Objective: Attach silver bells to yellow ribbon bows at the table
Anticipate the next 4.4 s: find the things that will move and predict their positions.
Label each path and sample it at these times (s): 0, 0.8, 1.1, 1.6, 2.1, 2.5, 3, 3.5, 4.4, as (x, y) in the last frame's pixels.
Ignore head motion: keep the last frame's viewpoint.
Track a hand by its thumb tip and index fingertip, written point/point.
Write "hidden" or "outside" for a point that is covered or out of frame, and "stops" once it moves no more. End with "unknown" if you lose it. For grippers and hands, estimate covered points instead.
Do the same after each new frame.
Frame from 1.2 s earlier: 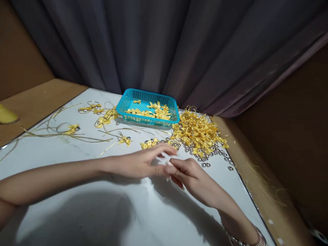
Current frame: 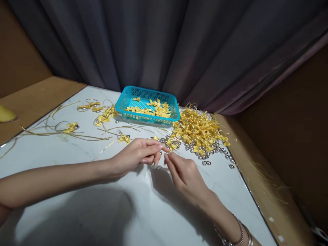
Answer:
thin gold string: (164, 152) (165, 163) (163, 159) (165, 157) (163, 157) (164, 155) (165, 154) (165, 157) (163, 158)
left hand: (165, 147)/(165, 157) (168, 158)/(164, 167) (166, 154)/(165, 162) (162, 154)/(165, 159) (161, 156)/(162, 161) (162, 154)/(162, 161) (162, 154)/(163, 159) (158, 165)/(165, 158) (158, 162)/(162, 158)
right hand: (167, 159)/(167, 171) (161, 166)/(156, 169) (162, 161)/(163, 169) (167, 161)/(163, 160) (168, 160)/(160, 162) (169, 159)/(162, 160) (170, 160)/(160, 160) (169, 161)/(160, 164) (168, 162)/(158, 164)

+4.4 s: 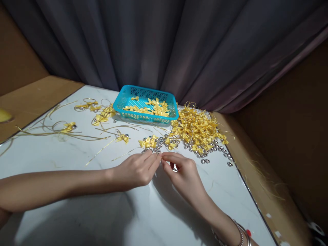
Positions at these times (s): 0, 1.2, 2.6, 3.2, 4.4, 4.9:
thin gold string: (161, 157) (163, 161) (161, 162) (155, 167) (159, 193) (148, 211)
left hand: (157, 162)/(160, 158) (157, 160)/(159, 164) (157, 159)/(163, 160) (156, 162)/(157, 157) (131, 191)/(121, 203) unknown
right hand: (166, 161)/(156, 163) (173, 162)/(166, 163) (166, 164)/(170, 166) (166, 178)/(166, 169) (172, 200)/(189, 210) (166, 222)/(181, 213)

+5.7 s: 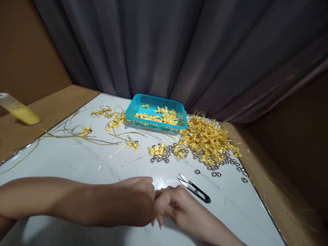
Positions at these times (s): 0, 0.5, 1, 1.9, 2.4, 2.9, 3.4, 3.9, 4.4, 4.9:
thin gold string: (169, 196) (174, 181) (183, 168) (175, 163) (178, 163) (183, 164) (175, 167) (172, 163) (171, 168) (172, 170)
yellow ribbon bow: (154, 150) (154, 150) (157, 158) (172, 168) (174, 168) (181, 171) (172, 170) (168, 164) (167, 158) (168, 161)
small silver bell: hidden hidden (155, 153) (148, 160) stops
left hand: (146, 200)/(142, 214) (154, 151)/(153, 149) (157, 158)/(155, 156) (168, 155)/(165, 167) (156, 191)/(163, 200) outside (166, 164)/(163, 184) (167, 166)/(164, 177) (167, 158)/(167, 170) (167, 160)/(166, 171)
right hand: (155, 208)/(151, 226) (183, 184)/(185, 200) (186, 173)/(187, 184) (177, 172)/(175, 178) (180, 172)/(179, 178) (185, 174)/(186, 181) (176, 172)/(176, 181) (173, 168)/(172, 175) (172, 174)/(172, 188) (174, 175)/(173, 190)

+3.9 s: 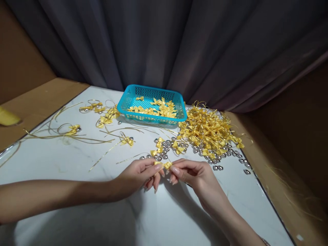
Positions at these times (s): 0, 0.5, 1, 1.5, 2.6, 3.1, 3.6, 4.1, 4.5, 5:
thin gold string: (170, 162) (169, 168) (170, 170) (169, 172) (164, 170) (163, 172) (172, 170) (164, 170) (169, 169) (182, 161)
yellow ribbon bow: (163, 165) (163, 159) (164, 162) (164, 163) (163, 162) (165, 169) (171, 178) (169, 177) (168, 185) (164, 186)
left hand: (164, 165)/(161, 176) (163, 156)/(165, 170) (163, 159)/(163, 171) (164, 160)/(163, 171) (164, 163)/(161, 174) (160, 174)/(150, 189) (164, 176)/(155, 190) (172, 210)/(165, 174) (164, 176)/(157, 191) (162, 175)/(156, 193)
right hand: (170, 167)/(169, 175) (170, 175)/(169, 190) (172, 176)/(171, 193) (173, 175)/(173, 195) (167, 176)/(171, 195) (168, 177)/(163, 188) (174, 164)/(176, 177) (169, 162)/(176, 180) (173, 161)/(180, 178) (189, 144)/(195, 157)

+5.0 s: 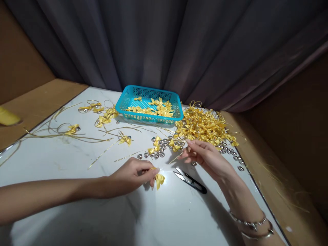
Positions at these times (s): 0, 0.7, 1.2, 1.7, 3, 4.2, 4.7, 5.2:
thin gold string: (177, 157) (160, 189) (152, 168) (156, 173) hidden (168, 172) (158, 193) (155, 189)
yellow ribbon bow: (159, 180) (159, 193) (157, 187) (157, 186) (158, 199) (158, 178) (161, 177) (160, 174)
small silver bell: hidden hidden hidden (152, 161) hidden (187, 161) (158, 179) (155, 177)
left hand: (158, 170)/(152, 187) (156, 191)/(153, 199) (155, 182)/(151, 191) (156, 182)/(151, 190) (157, 195)/(152, 198) (153, 173)/(155, 183) (154, 173)/(153, 182) (154, 168)/(148, 180)
right hand: (184, 141)/(189, 153) (156, 160)/(149, 164) (153, 155)/(151, 159) (159, 158)/(156, 163) (156, 178)/(148, 182) (188, 158)/(187, 157) (165, 205)/(161, 208) (163, 189)/(160, 197)

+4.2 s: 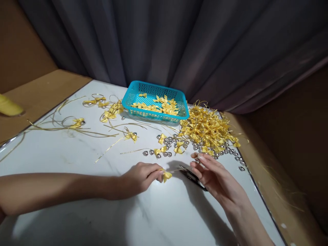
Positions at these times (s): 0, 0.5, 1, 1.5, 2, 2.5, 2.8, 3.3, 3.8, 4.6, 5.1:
thin gold string: (177, 170) (170, 190) (166, 186) (166, 182) (170, 181) (168, 183) (168, 181) (164, 177) (167, 176) (170, 178) (170, 177)
yellow ribbon bow: (165, 175) (169, 174) (168, 172) (168, 169) (168, 170) (168, 172) (168, 171) (170, 162) (170, 162) (170, 166) (169, 166)
small silver bell: (197, 160) (166, 176) (163, 174) (164, 172) (163, 173) (163, 175) (163, 174) (167, 167) (165, 166) (165, 170) (167, 172)
left hand: (160, 170)/(162, 180) (164, 170)/(161, 179) (163, 165)/(157, 177) (162, 164)/(157, 176) (162, 165)/(156, 176) (162, 167)/(156, 179) (163, 166)/(157, 178) (166, 163)/(161, 174) (165, 159)/(158, 170) (163, 163)/(163, 175) (163, 165)/(163, 173)
right hand: (198, 158)/(197, 156) (180, 202)/(176, 205) (175, 187)/(172, 194) (174, 185)/(172, 179) (177, 185)/(172, 184) (170, 185)/(169, 199) (170, 186)/(170, 194) (172, 194)/(149, 198) (174, 182)/(171, 178) (175, 183)/(169, 196) (173, 182)/(170, 199)

